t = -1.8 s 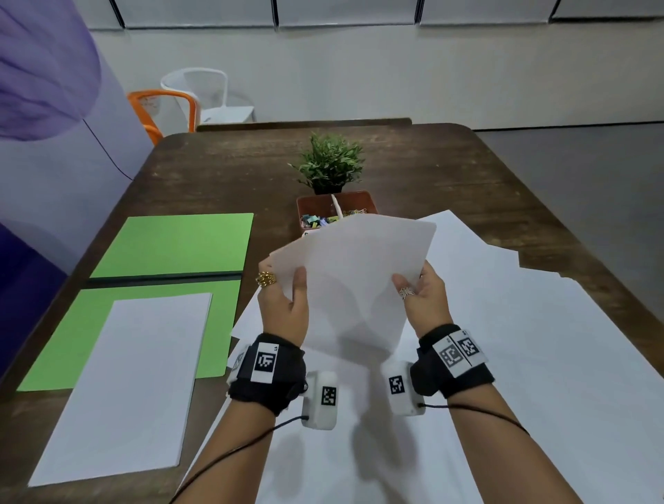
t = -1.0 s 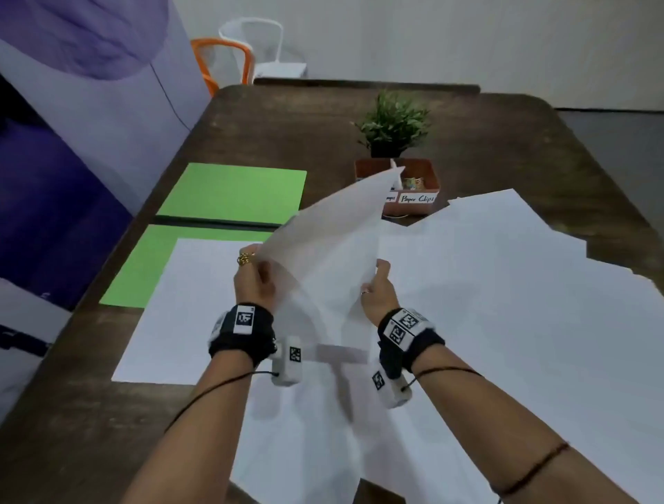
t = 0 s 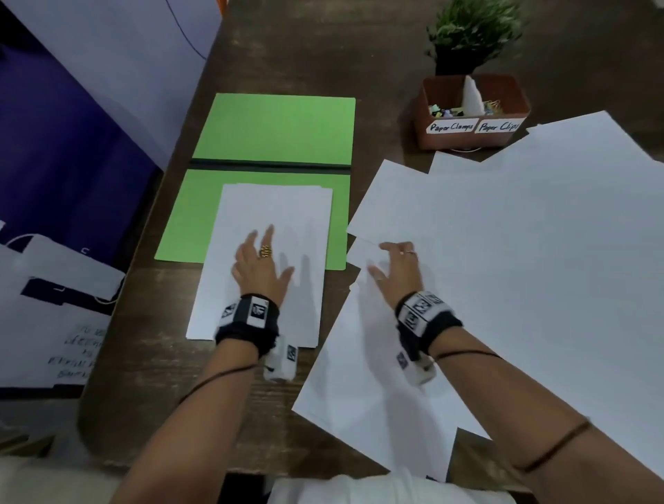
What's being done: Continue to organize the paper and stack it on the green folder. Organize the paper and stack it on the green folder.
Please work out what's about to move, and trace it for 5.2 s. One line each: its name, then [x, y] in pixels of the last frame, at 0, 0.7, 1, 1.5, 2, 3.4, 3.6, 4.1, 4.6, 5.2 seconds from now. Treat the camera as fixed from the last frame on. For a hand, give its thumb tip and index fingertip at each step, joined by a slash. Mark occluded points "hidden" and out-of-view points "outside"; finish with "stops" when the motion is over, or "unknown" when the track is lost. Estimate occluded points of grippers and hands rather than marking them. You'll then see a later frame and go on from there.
bunch of white paper sheets: [389, 312] [389, 312] [396, 308] [408, 276] [414, 260] [481, 131] [442, 220] [436, 284] [438, 267] [493, 173]
left hand: [288, 267]/[267, 227] [374, 308]/[351, 293] [367, 296]/[350, 291] [392, 249]/[381, 250] [414, 225]/[392, 236] [396, 118]/[382, 141] [393, 208]/[381, 223] [392, 265]/[375, 269] [418, 251]/[411, 237] [501, 160]/[473, 137]
right hand: [372, 266]/[381, 246] [452, 314]/[489, 278] [455, 317]/[489, 277] [454, 322]/[486, 278] [456, 322]/[485, 276] [640, 146]/[554, 158] [543, 211]/[558, 222] [529, 288]/[543, 287] [496, 271]/[521, 257] [569, 196]/[624, 151]

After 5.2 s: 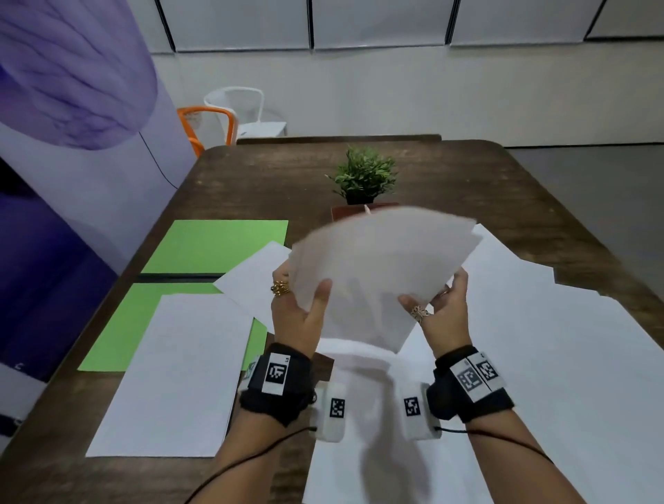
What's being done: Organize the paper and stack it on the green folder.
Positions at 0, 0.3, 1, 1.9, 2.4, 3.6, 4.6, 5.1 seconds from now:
bunch of white paper sheets: [373, 279] [374, 294] [373, 306] [368, 295] [236, 332] [191, 366] hidden hidden
bunch of white paper sheets: [257, 279] [257, 279] [257, 279] [257, 279] [257, 279] [257, 279] [257, 279] [273, 245]
left hand: [323, 277]/[302, 263] [320, 272]/[315, 280] [326, 300]/[300, 290] [322, 352]/[311, 334] [178, 370]/[174, 342] [138, 405]/[116, 371] [270, 327]/[258, 322] [283, 321]/[271, 322]
right hand: [398, 298]/[428, 265] [402, 284]/[411, 272] [402, 310]/[417, 290] [411, 358]/[412, 338] [276, 362]/[285, 331] [228, 383]/[245, 349] [319, 338]/[322, 311] [319, 339]/[324, 311]

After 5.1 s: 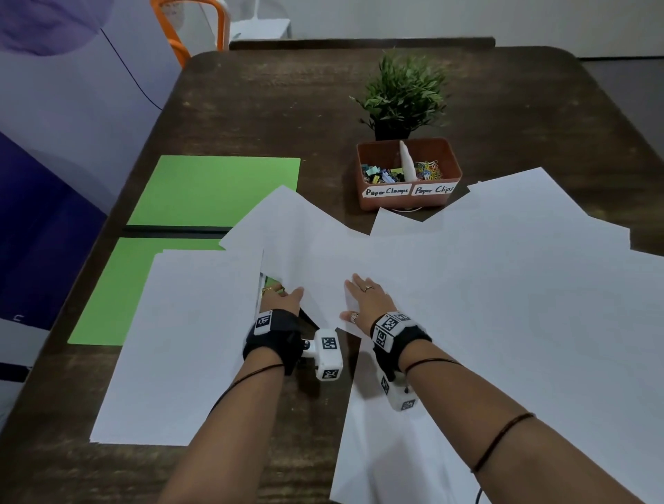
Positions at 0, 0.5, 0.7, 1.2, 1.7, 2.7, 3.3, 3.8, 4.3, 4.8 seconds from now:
bunch of white paper sheets: [306, 255] [343, 239] [367, 249] [385, 251] [345, 252] [373, 214] [476, 236] [432, 396] [494, 343] [597, 339]
left hand: [300, 290]/[285, 289] [325, 252]/[300, 237] [336, 247]/[320, 252] [340, 263]/[324, 287] [306, 270]/[294, 268] [309, 228]/[295, 203] [361, 180]/[313, 143] [349, 351]/[341, 356] [364, 292]/[356, 288] [393, 277]/[357, 246]
right hand: [343, 312]/[348, 278] [386, 323]/[412, 283] [387, 323]/[417, 285] [416, 273]/[416, 237] [410, 246]/[416, 217] [391, 180]/[394, 181] [513, 144]/[507, 148] [453, 364]/[459, 363] [493, 301]/[494, 284] [520, 283]/[563, 249]

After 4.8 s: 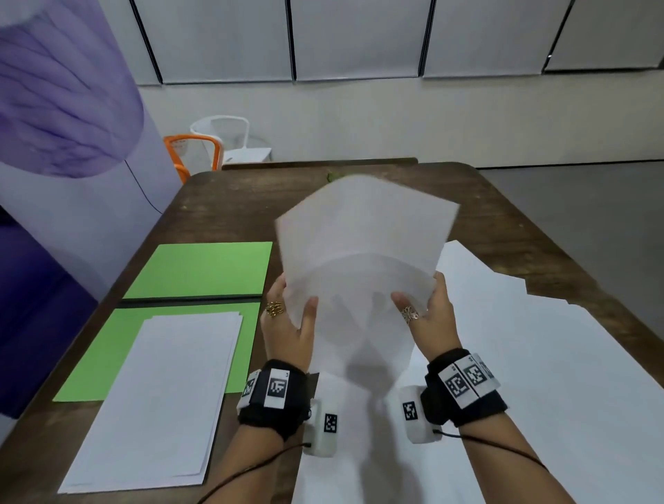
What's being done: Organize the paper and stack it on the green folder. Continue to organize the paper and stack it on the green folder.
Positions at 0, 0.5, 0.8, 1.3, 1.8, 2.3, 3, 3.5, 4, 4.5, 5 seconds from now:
bunch of white paper sheets: [361, 275] [364, 311] [364, 287] [358, 297] [297, 303] [178, 376] hidden hidden hidden hidden hidden
bunch of white paper sheets: hidden hidden hidden hidden hidden hidden [368, 417] [368, 417] [368, 417] [366, 408] [362, 397]
left hand: [314, 294]/[289, 274] [320, 289]/[299, 262] [315, 275]/[297, 261] [314, 304]/[297, 289] [256, 351]/[253, 341] [120, 416]/[118, 385] [252, 395]/[243, 358] [346, 373]/[320, 369] [324, 368]/[316, 371] [322, 359]/[322, 358] [343, 373]/[343, 364]
right hand: [393, 293]/[413, 271] [400, 293]/[416, 272] [402, 276]/[416, 254] [401, 293]/[409, 272] [358, 350]/[355, 335] [218, 420]/[225, 406] [342, 385]/[350, 371] [401, 399]/[448, 365] [378, 390]/[417, 365] [413, 375]/[440, 357] [389, 375]/[416, 348]

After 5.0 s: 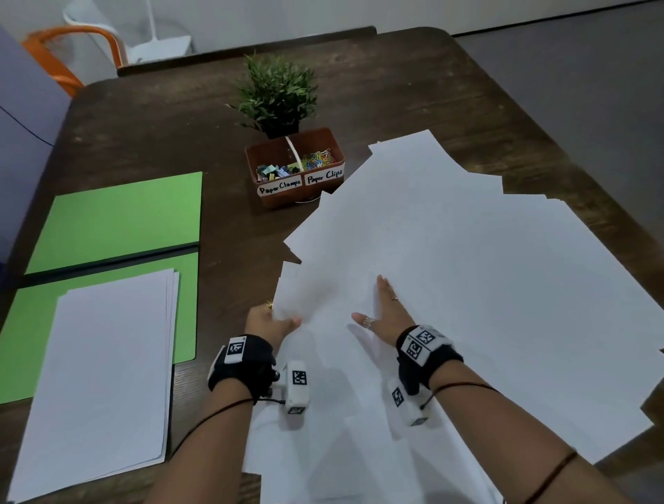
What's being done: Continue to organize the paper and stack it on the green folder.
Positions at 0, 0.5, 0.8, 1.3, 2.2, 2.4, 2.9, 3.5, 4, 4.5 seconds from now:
bunch of white paper sheets: [327, 338] [303, 314] [274, 289] [271, 198] [318, 337] [312, 290] [280, 119] [299, 249] [296, 253] [302, 251]
left hand: [300, 322]/[300, 312] [253, 283]/[243, 293] [228, 253]/[223, 259] [180, 224]/[169, 219] [278, 342]/[274, 326] [260, 310]/[256, 291] [187, 223]/[173, 213] [223, 238]/[210, 230] [241, 258]/[209, 237] [239, 250]/[210, 239]
right hand: [352, 314]/[381, 278] [355, 324]/[388, 279] [349, 304]/[377, 272] [362, 207]/[348, 204] [351, 301]/[365, 315] [336, 306]/[361, 273] [354, 196]/[359, 172] [346, 221]/[371, 179] [329, 242]/[344, 204] [343, 231]/[362, 196]

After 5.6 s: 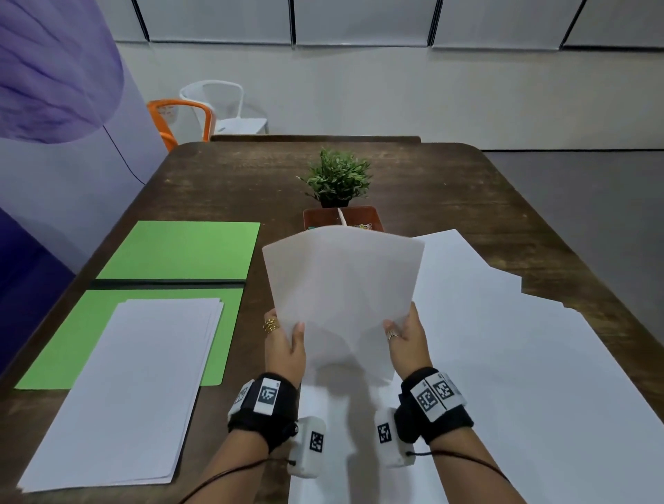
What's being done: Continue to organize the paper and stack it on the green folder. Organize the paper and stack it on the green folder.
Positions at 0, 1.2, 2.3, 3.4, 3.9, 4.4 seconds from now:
bunch of white paper sheets: [342, 299] [151, 377] hidden hidden hidden hidden
thick stack of white paper: [133, 388] [133, 388] [136, 385] [173, 262] [213, 270] [227, 286]
left hand: [296, 322]/[281, 309] [71, 424]/[76, 389] [98, 373]/[74, 397] [122, 290]/[106, 276] [165, 287]/[157, 286] [180, 280]/[160, 273]
right hand: [388, 323]/[392, 298] [184, 420]/[197, 399] [187, 393]/[193, 400] [230, 283]/[236, 280] [262, 271]/[274, 252] [273, 289]/[285, 272]

